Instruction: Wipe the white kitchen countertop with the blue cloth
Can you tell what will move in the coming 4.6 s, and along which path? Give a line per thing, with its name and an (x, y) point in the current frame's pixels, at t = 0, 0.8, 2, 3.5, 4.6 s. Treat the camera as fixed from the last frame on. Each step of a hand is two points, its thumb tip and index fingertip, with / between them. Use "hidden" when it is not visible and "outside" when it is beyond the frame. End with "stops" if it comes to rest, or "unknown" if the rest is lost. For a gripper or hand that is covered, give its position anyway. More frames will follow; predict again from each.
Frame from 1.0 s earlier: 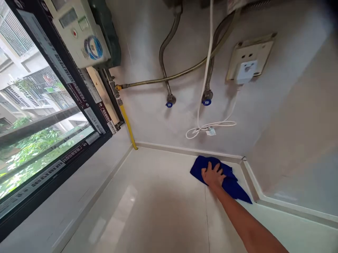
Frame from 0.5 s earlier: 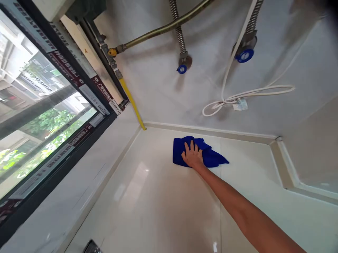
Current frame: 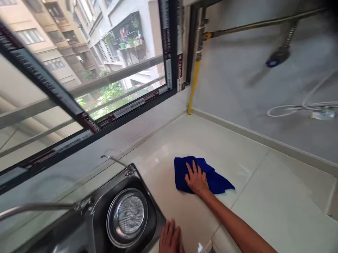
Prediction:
blue cloth: (200, 176) outside outside outside (169, 252)
left hand: (175, 244)/(179, 228) outside outside outside outside/(164, 252)
right hand: (189, 174)/(188, 163) outside/(158, 240) outside outside outside

